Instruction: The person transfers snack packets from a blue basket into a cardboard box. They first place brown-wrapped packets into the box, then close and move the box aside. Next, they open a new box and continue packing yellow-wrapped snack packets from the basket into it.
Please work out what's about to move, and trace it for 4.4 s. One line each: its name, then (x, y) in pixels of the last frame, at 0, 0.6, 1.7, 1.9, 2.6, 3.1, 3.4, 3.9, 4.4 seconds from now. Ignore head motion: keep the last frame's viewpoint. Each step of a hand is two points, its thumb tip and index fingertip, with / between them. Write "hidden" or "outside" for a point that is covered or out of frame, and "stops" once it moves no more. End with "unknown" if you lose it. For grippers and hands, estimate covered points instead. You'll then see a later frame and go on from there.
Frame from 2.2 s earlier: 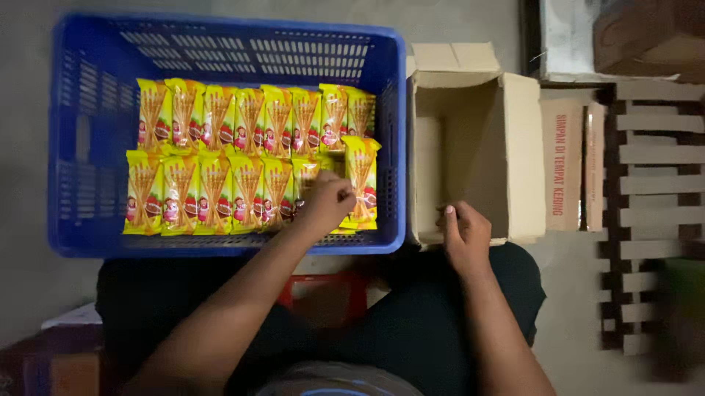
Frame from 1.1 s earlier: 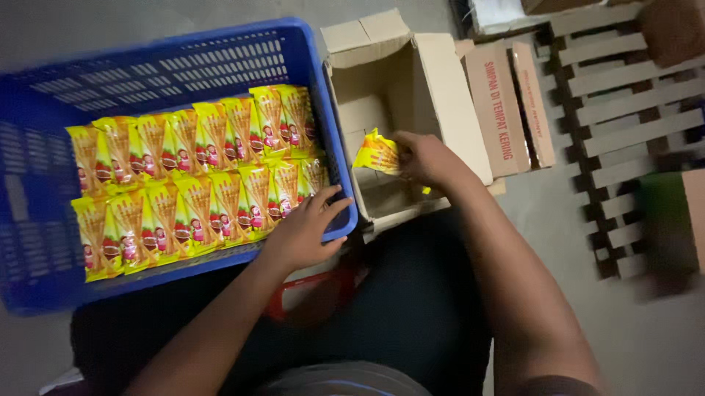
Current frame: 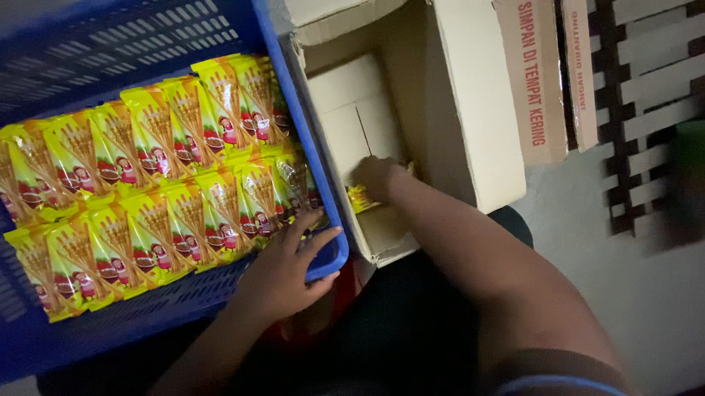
yellow snack packet: (225, 211) (225, 211) (225, 211) (225, 211) (225, 211) (224, 210) (229, 241) (344, 288) (387, 163)
left hand: (333, 271)/(343, 225) (335, 271)/(342, 225) (337, 279)/(341, 230) (330, 274)/(330, 232) (250, 208)/(249, 216) (261, 213)/(259, 217) (227, 249)/(230, 250) (307, 337)/(283, 314) (295, 267)/(285, 264)
right hand: (364, 194)/(357, 183) (395, 183)/(390, 171) (385, 215)/(385, 200) (377, 214)/(387, 215) (371, 212)/(386, 190) (376, 205)/(392, 184) (379, 199)/(382, 199) (352, 280)/(361, 232) (416, 179)/(415, 140)

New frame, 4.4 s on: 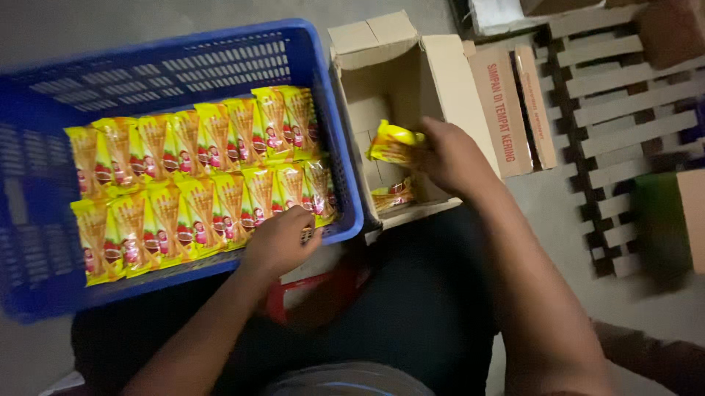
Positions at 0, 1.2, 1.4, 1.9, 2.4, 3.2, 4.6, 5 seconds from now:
yellow snack packet: (397, 146) (371, 181) (373, 184) (378, 180) (379, 183) (371, 182) (377, 173) (377, 173)
left hand: (320, 231)/(310, 232) (318, 235)/(302, 238) (318, 232)/(303, 236) (317, 233)/(303, 235) (319, 232)/(304, 235) (319, 231)/(309, 231) (252, 220)/(243, 224) (267, 205)/(267, 202)
right hand: (417, 163)/(417, 133) (381, 200)/(355, 172) (370, 211)/(357, 175) (355, 196)/(349, 171) (364, 195)/(364, 187) (392, 196)/(381, 170) (394, 199)/(400, 189) (395, 198)/(405, 184)

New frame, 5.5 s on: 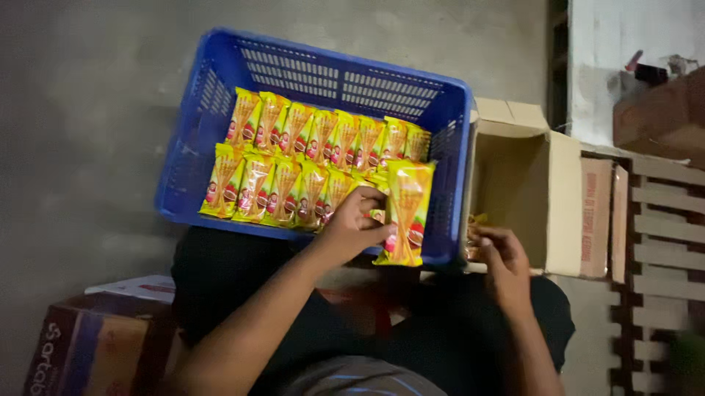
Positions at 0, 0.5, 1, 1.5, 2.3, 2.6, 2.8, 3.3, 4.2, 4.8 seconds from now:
yellow snack packet: (405, 213) (495, 256) (511, 196) (454, 206) (457, 212) (458, 212) (455, 213) (472, 201) stops
left hand: (395, 229)/(383, 199) (435, 257)/(430, 243) (423, 258)/(408, 251) (414, 262)/(400, 253) (407, 266)/(401, 254) (410, 265)/(403, 254) (408, 266)/(397, 255) (414, 262)/(404, 252) (372, 205)/(374, 207) (337, 225)/(326, 221)
right hand: (484, 240)/(478, 230) (495, 266)/(502, 247) (520, 219)/(525, 193) (470, 217)/(450, 195) (432, 208)/(432, 189) (431, 212)/(429, 190) (426, 214)/(426, 191) (473, 191)/(471, 183) (443, 244)/(465, 237) (453, 245)/(470, 234)

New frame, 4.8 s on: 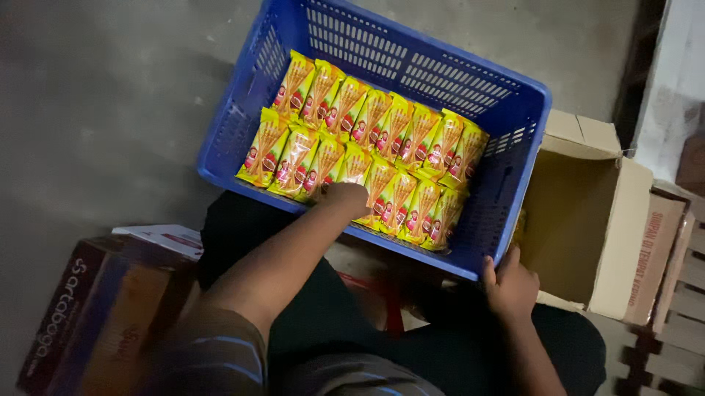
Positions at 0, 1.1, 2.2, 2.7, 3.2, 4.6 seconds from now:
yellow snack packet: (352, 173) (483, 257) (509, 192) (479, 195) (496, 198) (524, 202)
left hand: (368, 213)/(357, 207) (467, 284)/(457, 256) (430, 254)/(418, 248) (422, 256)/(412, 249) (420, 258)/(409, 251) (446, 252)/(427, 246)
right hand: (487, 259)/(507, 251) (491, 279)/(499, 264) (538, 202)/(524, 188) (498, 197)/(491, 186) (479, 192)/(491, 172) (492, 223)/(501, 213)

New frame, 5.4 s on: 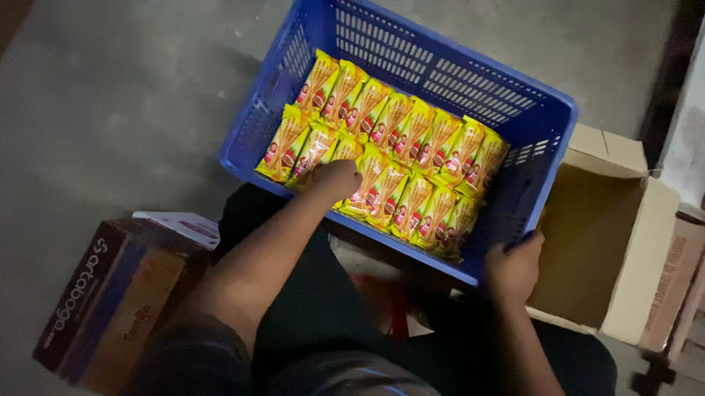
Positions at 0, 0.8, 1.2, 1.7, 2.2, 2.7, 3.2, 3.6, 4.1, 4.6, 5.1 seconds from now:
yellow snack packet: (344, 157) (414, 168) (478, 248) (559, 329) (627, 280) (556, 191) (523, 185) stops
left hand: (360, 177)/(351, 185) (404, 186)/(394, 186) (464, 261)/(458, 227) (528, 354)/(529, 303) (467, 281)/(453, 270) (460, 280)/(444, 269) (455, 282)/(446, 266) stops
right hand: (505, 248)/(530, 232) (504, 247)/(527, 234) (491, 270)/(500, 248) (567, 320)/(555, 290) (617, 283)/(635, 285) (546, 212)/(549, 193) (516, 199)/(536, 184) (507, 178)/(515, 176) (502, 176)/(553, 187) (506, 180)/(548, 185) (502, 191)/(536, 181)

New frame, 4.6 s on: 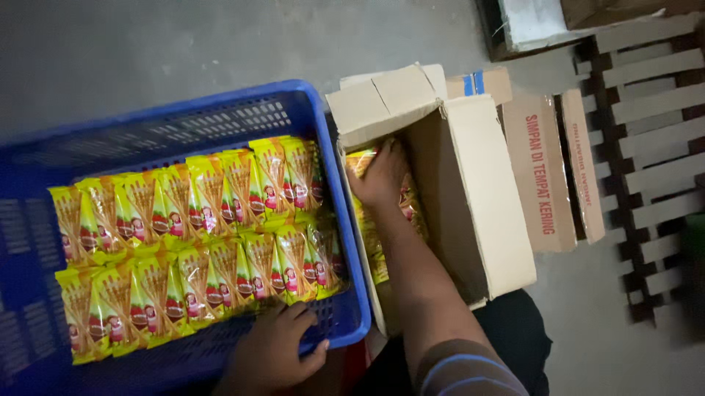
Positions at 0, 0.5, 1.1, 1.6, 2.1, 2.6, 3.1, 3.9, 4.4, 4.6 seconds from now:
yellow snack packet: (116, 306) (116, 306) (116, 306) (116, 306) (116, 306) (116, 306) (137, 284) (138, 307) (299, 344) (358, 359)
left hand: (327, 345)/(316, 326) (327, 345)/(314, 328) (328, 342)/(315, 329) (319, 349)/(307, 341) (203, 381)/(205, 378) (126, 317)/(131, 323) (175, 307)/(169, 307) (110, 334)/(110, 309) (273, 380)/(265, 352) outside/(332, 362)
right hand: (347, 165)/(390, 139) (351, 178)/(376, 144) (400, 210)/(408, 211) (392, 260)/(393, 242) (353, 269)/(375, 240) (369, 256)/(387, 249) (373, 257)/(387, 246) (362, 264)/(380, 255) (329, 337)/(336, 297) (368, 355)/(380, 317)

